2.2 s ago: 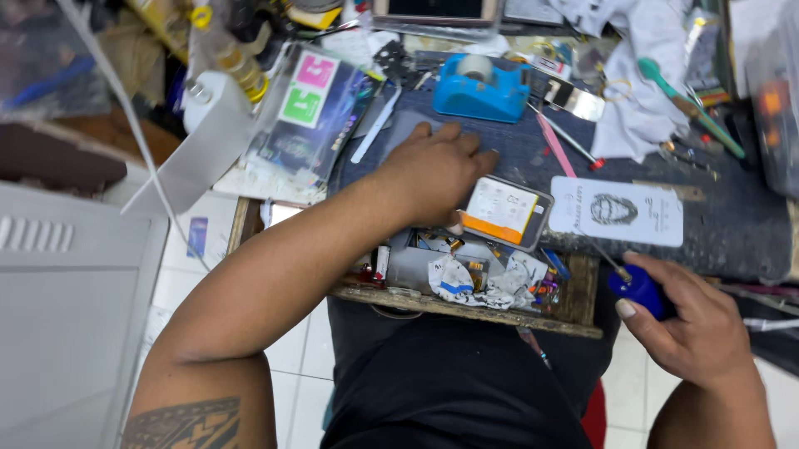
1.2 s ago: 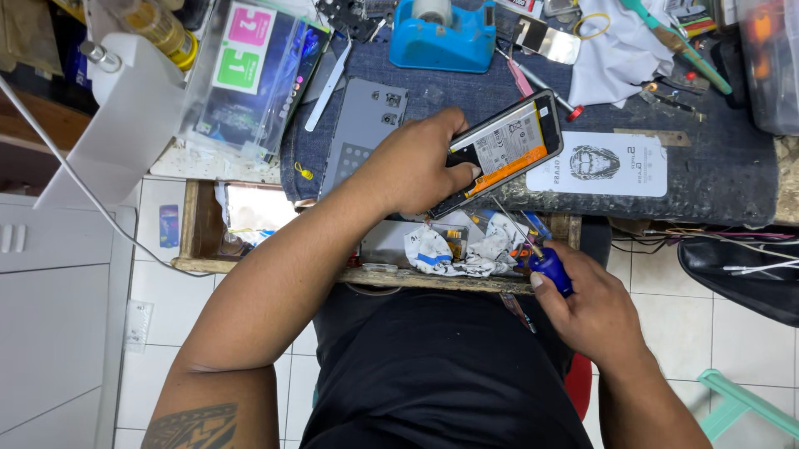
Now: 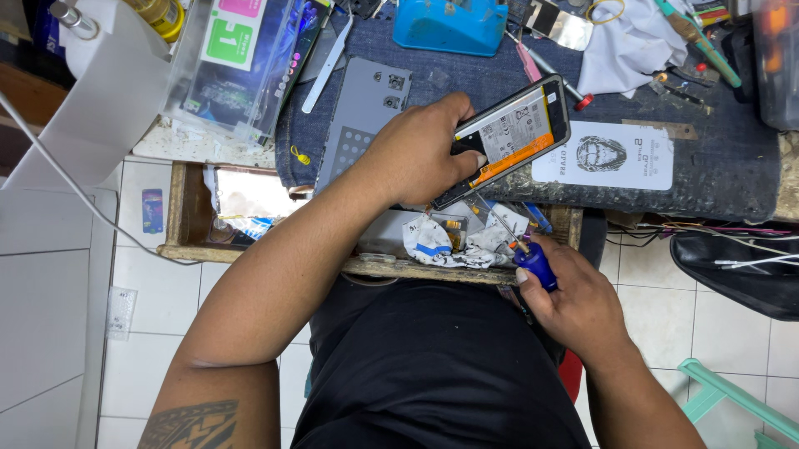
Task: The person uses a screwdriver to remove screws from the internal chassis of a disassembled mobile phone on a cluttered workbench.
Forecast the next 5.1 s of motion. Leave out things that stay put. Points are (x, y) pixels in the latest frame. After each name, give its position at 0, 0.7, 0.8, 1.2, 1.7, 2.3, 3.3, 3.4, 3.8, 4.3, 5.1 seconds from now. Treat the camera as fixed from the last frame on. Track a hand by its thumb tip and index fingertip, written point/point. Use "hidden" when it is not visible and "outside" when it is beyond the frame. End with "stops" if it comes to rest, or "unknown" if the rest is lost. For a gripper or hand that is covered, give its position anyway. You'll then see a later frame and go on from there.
blue-handled electric screwdriver tool: (534, 264) (529, 268) (532, 268) (552, 247) (563, 224) (557, 211) (546, 207) (549, 205) (552, 199) (554, 195) (544, 196)
right hand: (520, 273)/(534, 235) (512, 278)/(528, 239) (517, 277)/(534, 238) (540, 260)/(553, 213) (558, 241)/(559, 193) (556, 230)/(551, 180) (551, 227)/(537, 178) (553, 224)/(541, 176) (562, 220)/(546, 169) (558, 212)/(544, 165) (552, 211)/(536, 170)

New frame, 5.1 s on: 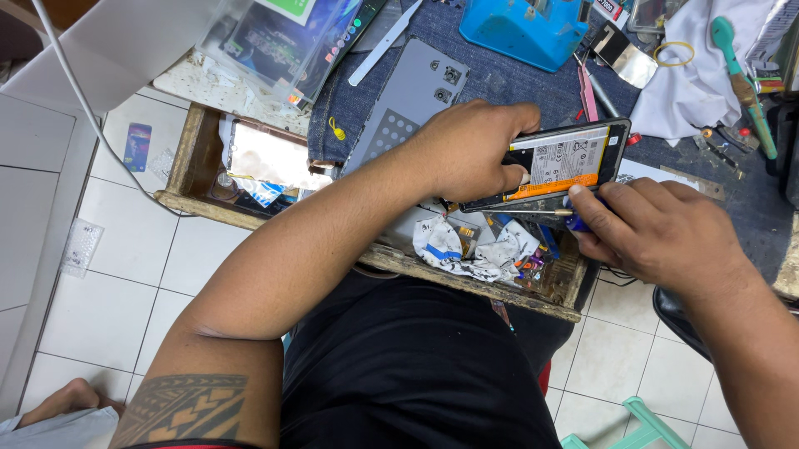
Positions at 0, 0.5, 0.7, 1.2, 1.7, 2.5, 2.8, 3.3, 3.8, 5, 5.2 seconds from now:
opened phone with orange battery tab: (544, 165) (547, 162) (547, 162) (546, 158) (596, 84) (517, 94) (477, 149) (510, 285) (484, 280) (487, 282) (488, 284)
blue-handled electric screwdriver tool: (581, 221) (564, 241) (545, 266) (529, 267) (572, 280) (561, 281) (562, 270) (595, 277) (580, 309) (593, 300) (594, 301)
left hand: (517, 178)/(525, 143) (520, 177)/(524, 142) (522, 178)/(526, 140) (521, 176)/(525, 134) (552, 133)/(552, 97) (545, 131)/(553, 6) (498, 183)/(495, 173) (453, 240)/(542, 207) (451, 285)/(497, 188) (464, 290)/(506, 198) (463, 290)/(508, 200)
right hand: (584, 237)/(580, 193) (556, 260)/(563, 209) (532, 279)/(547, 234) (514, 281)/(535, 236) (551, 293)/(572, 247) (556, 278)/(555, 243) (605, 269)/(569, 224) (629, 246)/(594, 204) (566, 316)/(583, 271) (570, 311)/(608, 262) (569, 312)/(609, 264)

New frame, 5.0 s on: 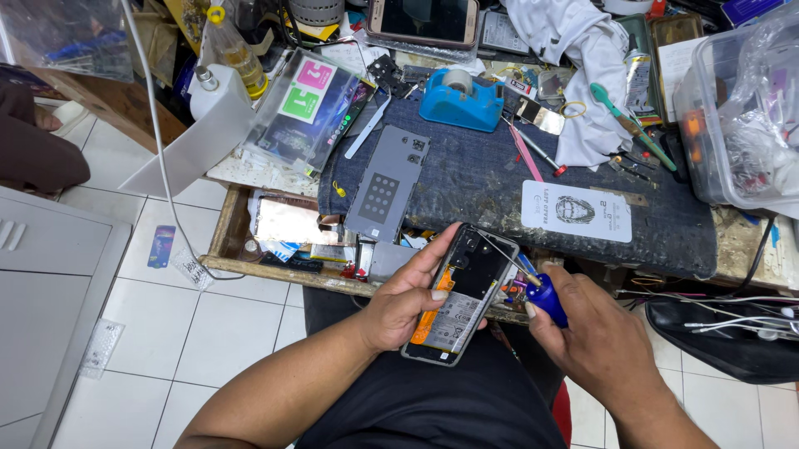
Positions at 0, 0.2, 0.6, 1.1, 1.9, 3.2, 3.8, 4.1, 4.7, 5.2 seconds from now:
blue-handled electric screwdriver tool: (547, 298) (549, 300) (556, 297) (572, 293) (559, 299) (557, 296) (556, 298) (560, 301) (544, 308) (534, 308)
right hand: (532, 312)/(550, 265) (532, 314)/(552, 268) (544, 315)/(563, 264) (559, 313)/(573, 259) (546, 314)/(562, 265) (541, 308)/(558, 261) (543, 314)/(556, 262) (545, 312)/(560, 264) (529, 320)/(545, 274) (518, 322)/(535, 277)

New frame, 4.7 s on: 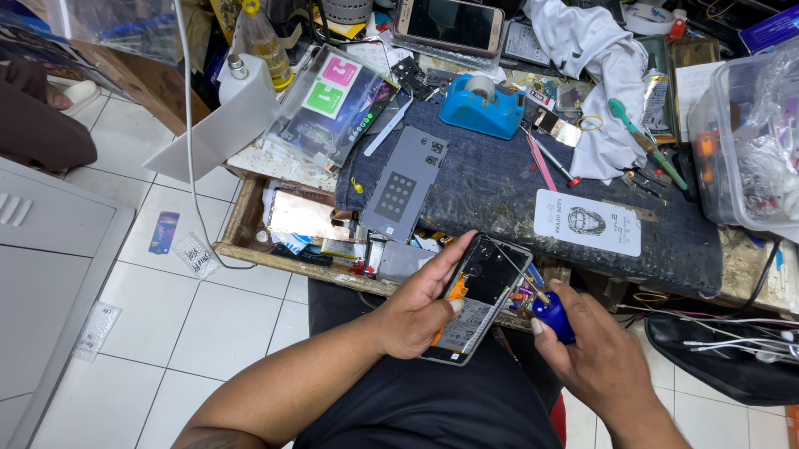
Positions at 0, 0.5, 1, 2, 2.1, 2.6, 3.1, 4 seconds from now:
blue-handled electric screwdriver tool: (553, 316) (543, 315) (541, 310) (553, 303) (554, 301) (566, 297) (576, 287) (609, 281)
left hand: (456, 307)/(474, 235) (456, 309)/(471, 238) (457, 310)/(472, 238) (457, 312)/(475, 241) (456, 312)/(476, 241) (457, 312)/(480, 244) (458, 309)/(481, 242) (453, 307)/(495, 242)
right hand: (538, 327)/(556, 282) (526, 328)/(546, 284) (529, 324)/(547, 278) (537, 319)/(555, 271) (539, 319)/(556, 269) (553, 314)/(565, 264) (565, 311)/(573, 256) (608, 302)/(608, 253)

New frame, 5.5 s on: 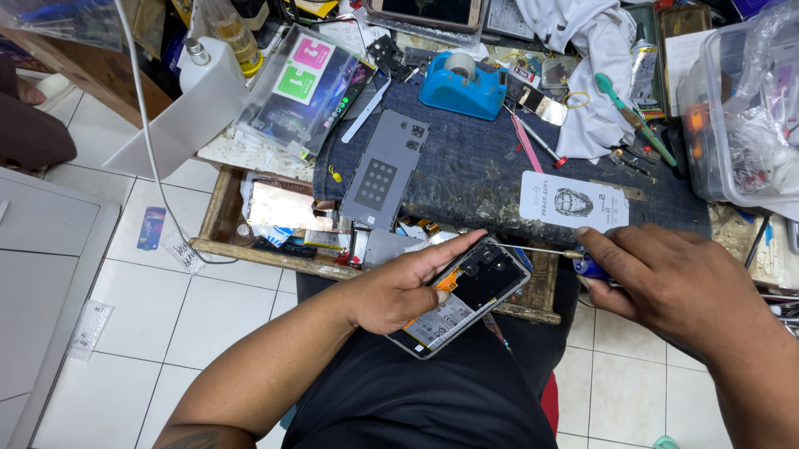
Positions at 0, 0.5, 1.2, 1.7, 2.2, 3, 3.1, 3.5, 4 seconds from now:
opened phone with orange battery tab: (457, 297) (452, 302) (437, 305) (434, 309) (430, 312) (426, 319) stops
blue-handled electric screwdriver tool: (591, 264) (602, 259) (595, 259) (585, 263) (598, 266) (579, 282) (577, 284) (564, 287) (570, 288)
left hand: (434, 297)/(482, 232) (432, 304)/(491, 242) (423, 302)/(486, 246) (422, 305)/(484, 255) (414, 311)/(483, 261) (413, 313)/(481, 267) (415, 312)/(482, 268) stops
right hand: (590, 293)/(590, 237) (609, 278)/(590, 225) (606, 275)/(583, 224) (593, 283)/(571, 230) (594, 283)/(587, 233) (590, 309)/(567, 251) (587, 310)/(563, 253) (573, 308)/(553, 257) (576, 306)/(557, 258)

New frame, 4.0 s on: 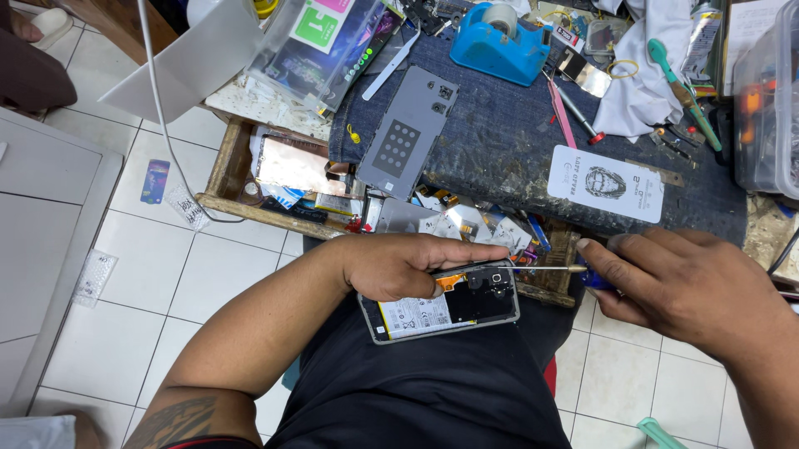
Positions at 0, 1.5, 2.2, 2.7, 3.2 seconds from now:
opened phone with orange battery tab: (439, 301) (437, 301) (438, 302) (436, 302) (433, 272)
blue-handled electric screwdriver tool: (597, 277) (603, 280) (601, 278) (583, 277) (633, 268)
left hand: (430, 296)/(507, 256) (430, 297)/(506, 255) (431, 295)/(505, 258) (430, 295)/(503, 258) (433, 256)/(489, 206)
right hand: (601, 297)/(586, 244) (607, 299)/(590, 247) (605, 300)/(589, 244) (588, 301)/(575, 245) (610, 276)/(630, 228)

